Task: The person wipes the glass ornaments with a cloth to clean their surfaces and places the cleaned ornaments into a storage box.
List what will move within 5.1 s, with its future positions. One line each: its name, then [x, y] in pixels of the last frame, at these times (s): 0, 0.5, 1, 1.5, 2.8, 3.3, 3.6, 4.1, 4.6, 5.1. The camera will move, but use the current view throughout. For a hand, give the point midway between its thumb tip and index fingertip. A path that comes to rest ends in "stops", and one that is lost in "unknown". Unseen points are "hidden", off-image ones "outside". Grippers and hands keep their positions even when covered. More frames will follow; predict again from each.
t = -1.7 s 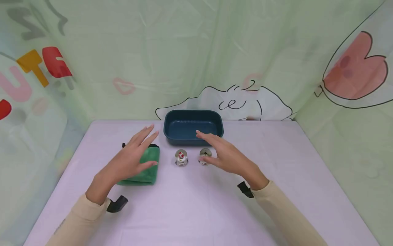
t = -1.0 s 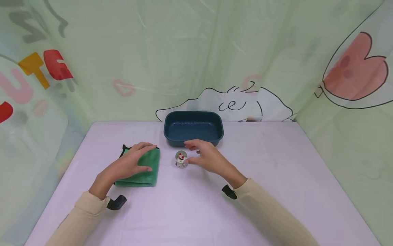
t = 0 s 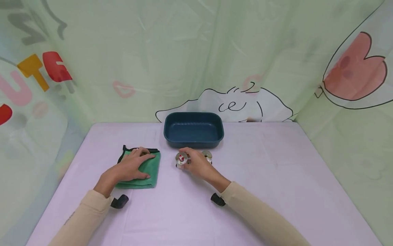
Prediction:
green cloth with black trim: [142, 169] [141, 170] [141, 169] [147, 159] [175, 150] [174, 150] [172, 149] [173, 149] [173, 148] [171, 146]
snow globe with red figure: [181, 160] [181, 161] [179, 163] [184, 153] [189, 141] [188, 140] [185, 138] stops
left hand: [162, 165] [161, 169] [158, 164] [161, 150] [185, 138] [184, 136] [182, 133] [184, 137] stops
right hand: [189, 159] [189, 160] [186, 163] [189, 154] [191, 141] [192, 140] [194, 140] [195, 138] [196, 134] [194, 138]

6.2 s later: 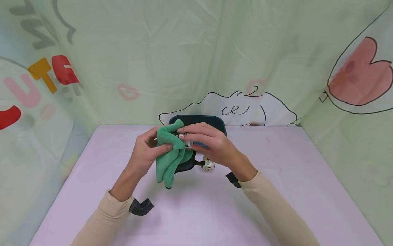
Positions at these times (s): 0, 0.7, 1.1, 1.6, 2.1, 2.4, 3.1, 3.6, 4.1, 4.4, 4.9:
left hand: [182, 137] [186, 140] [185, 141] [184, 140] [182, 140] [182, 140] [182, 139] [184, 142] [188, 144] [189, 146] [184, 143]

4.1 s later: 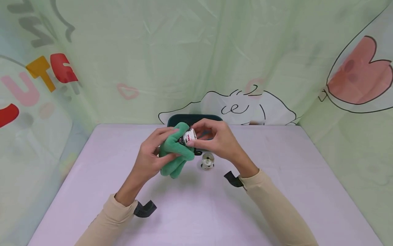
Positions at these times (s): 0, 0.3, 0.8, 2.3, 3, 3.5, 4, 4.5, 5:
green cloth with black trim: [175, 151] [175, 150] [173, 151] [174, 151] [171, 150] [171, 149] [170, 147] [168, 145] [170, 148]
left hand: [188, 143] [189, 144] [184, 142] [185, 138] [180, 135] [180, 133] [180, 133] [177, 131] [180, 136]

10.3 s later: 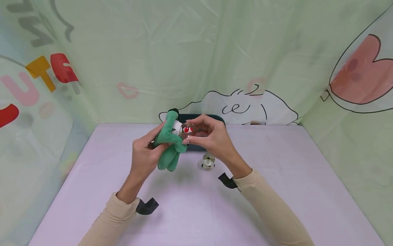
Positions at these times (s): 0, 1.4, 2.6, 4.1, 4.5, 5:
green cloth with black trim: [170, 141] [170, 156] [157, 163] [131, 168] [127, 169] [127, 166]
left hand: [179, 132] [180, 136] [167, 147] [141, 152] [137, 153] [137, 152]
right hand: [196, 133] [192, 139] [195, 129] [194, 128] [194, 129] [195, 126]

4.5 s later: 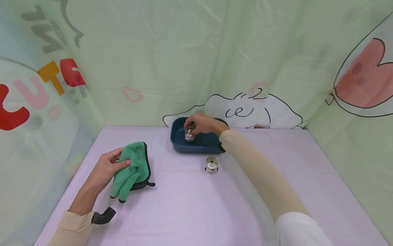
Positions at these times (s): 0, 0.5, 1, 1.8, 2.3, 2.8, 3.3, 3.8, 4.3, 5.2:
green cloth with black trim: [131, 171] [131, 168] [141, 163] [161, 158] [170, 156] [179, 155] [179, 153] [184, 153] [183, 150] [179, 147]
snow globe with green tree: [212, 165] [212, 165] [212, 165] [212, 165] [212, 164] [211, 166] [211, 153] [203, 143] [197, 140] [190, 135]
left hand: [141, 155] [141, 154] [149, 149] [171, 144] [180, 143] [188, 142] [190, 140] [197, 140] [193, 136] [189, 137]
right hand: [198, 132] [198, 128] [203, 134] [221, 160] [220, 165] [219, 168] [218, 157] [208, 145] [204, 140] [202, 134]

